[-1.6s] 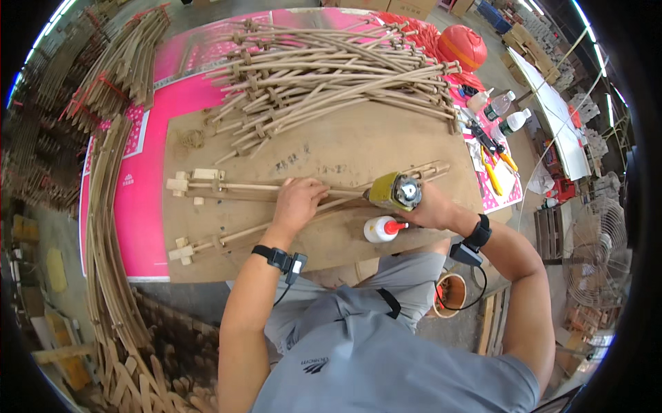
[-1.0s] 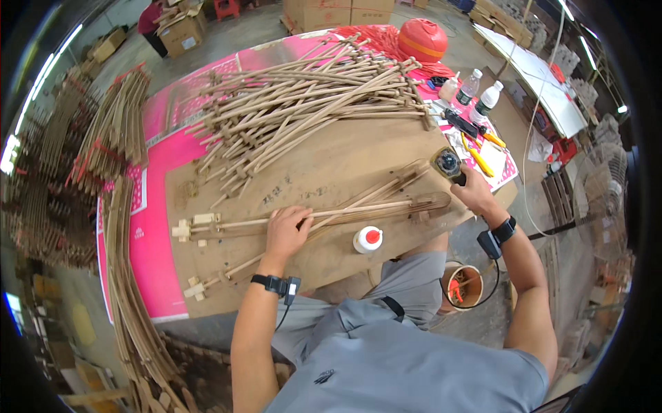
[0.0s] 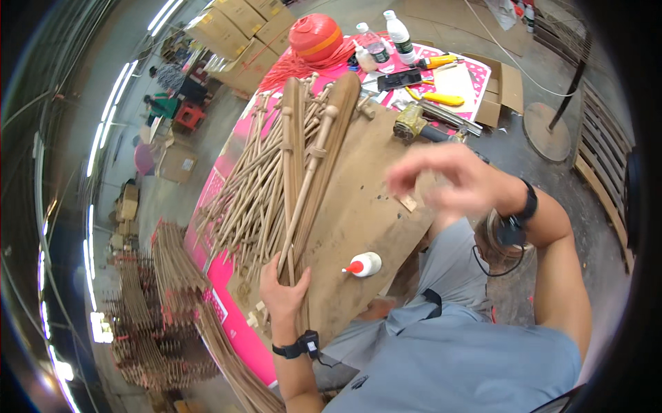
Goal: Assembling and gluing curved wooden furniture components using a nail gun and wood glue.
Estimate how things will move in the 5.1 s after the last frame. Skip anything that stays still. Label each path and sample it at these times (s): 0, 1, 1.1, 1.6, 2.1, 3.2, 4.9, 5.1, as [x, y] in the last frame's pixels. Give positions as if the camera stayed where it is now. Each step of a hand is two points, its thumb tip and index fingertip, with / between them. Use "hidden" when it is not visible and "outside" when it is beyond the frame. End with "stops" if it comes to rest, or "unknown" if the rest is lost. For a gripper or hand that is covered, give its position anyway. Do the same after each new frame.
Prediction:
white glue bottle with red nozzle: [364, 265] [364, 265] [364, 265] [376, 257] [374, 235] [361, 242] stops
curved wooden slat with attached dowel: [313, 186] [337, 293] [338, 302] [377, 334] [376, 359] [331, 343] [339, 342] [344, 340]
curved wooden slat with attached dowel: [292, 176] [288, 280] [283, 286] [311, 302] [313, 318] [307, 332] stops
left hand: [305, 270]/[278, 256] [343, 356]/[316, 350] [345, 357]/[318, 350] [353, 360]/[327, 353] [356, 362]/[328, 355] [308, 366]/[297, 347] [314, 363]/[310, 347] [316, 362]/[310, 344]
right hand: [430, 196]/[390, 177] [397, 271]/[376, 260] [392, 273]/[371, 250] [386, 269]/[369, 247] [382, 250]/[370, 222] [352, 371]/[343, 367] [311, 347]/[302, 344] [319, 344]/[315, 340]

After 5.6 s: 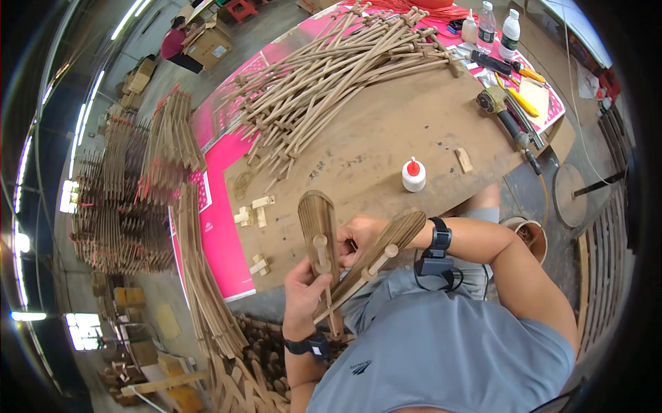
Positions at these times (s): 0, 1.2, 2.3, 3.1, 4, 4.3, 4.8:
curved wooden slat with attached dowel: [370, 263] [371, 260] [394, 266] [398, 280] [400, 285] [391, 281] [391, 287]
curved wooden slat with attached dowel: [322, 245] [321, 236] [350, 227] [366, 237] [371, 240] [354, 235] [344, 246]
yellow rubber band: hidden [339, 225] [380, 173] [358, 242] [360, 246] [365, 240] [363, 238]
left hand: [330, 275]/[328, 252] [328, 267]/[328, 246] [346, 268]/[349, 248] [358, 272]/[366, 252] [361, 275]/[368, 253] [344, 275]/[350, 252] [336, 285]/[344, 260]
right hand: [343, 262]/[344, 257] [342, 215]/[341, 225] [385, 184]/[355, 163] [378, 257]/[346, 232] [380, 255]/[352, 229] [391, 241]/[395, 222] [401, 198]/[402, 213]

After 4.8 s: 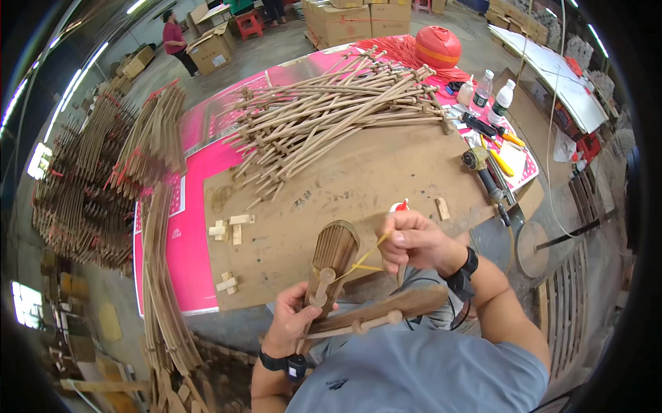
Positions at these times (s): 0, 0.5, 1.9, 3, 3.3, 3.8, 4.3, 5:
curved wooden slat with attached dowel: [372, 315] [383, 263] [388, 244] [348, 211] [298, 186] [138, 262] [146, 288] [147, 284]
curved wooden slat with attached dowel: [329, 274] [352, 256] [374, 216] [367, 209] [306, 206] [148, 268] [152, 284] [154, 280]
yellow rubber band: [362, 263] [357, 247] hidden hidden hidden hidden hidden hidden
left hand: [320, 310]/[325, 287] [356, 282]/[346, 273] [351, 272]/[317, 243] [303, 339]/[286, 331] [275, 343]/[259, 339] [180, 367]/[168, 370] [176, 362]/[170, 371] [177, 363]/[170, 369]
right hand: [402, 230]/[401, 244] [367, 199]/[378, 200] [354, 276]/[349, 266] [389, 162]/[379, 176] [341, 214]/[314, 190] [338, 265]/[330, 247] [340, 263]/[335, 250] [341, 262]/[336, 251]

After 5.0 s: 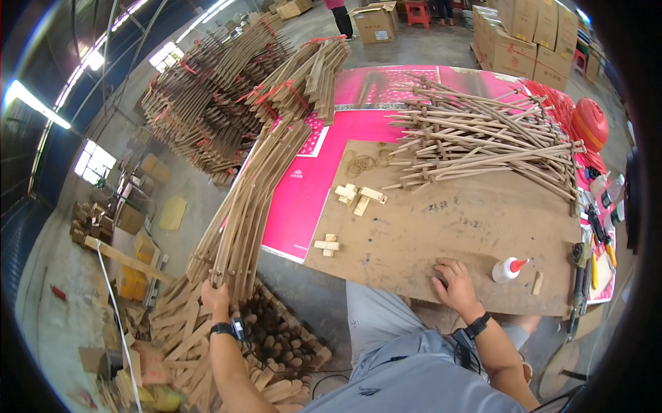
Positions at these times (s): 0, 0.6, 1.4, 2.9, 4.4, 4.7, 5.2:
white glue bottle with red nozzle: [507, 269] [507, 269] [507, 269] [507, 269] [507, 269] [507, 269] [473, 300]
curved wooden slat with attached dowel: [236, 201] [237, 205] [233, 217] [233, 217] hidden hidden hidden
curved wooden slat with attached dowel: [246, 201] [247, 205] [245, 218] [245, 218] hidden hidden hidden
flat curved wooden slat: hidden hidden hidden hidden [414, 301] [415, 256] [454, 226]
flat curved wooden slat: hidden hidden hidden hidden [441, 268] [430, 210] [470, 207]
left hand: [223, 283]/[213, 284] [230, 280]/[214, 281] [230, 315]/[207, 310] [244, 368]/[231, 368] [332, 306]/[344, 264] [324, 271]/[326, 231] [404, 237]/[414, 203]
right hand: [436, 281]/[439, 269] [437, 280]/[439, 269] [436, 284]/[438, 272] [450, 264]/[449, 253] [508, 299]/[486, 292] [489, 295]/[517, 273] [458, 309]/[469, 285]

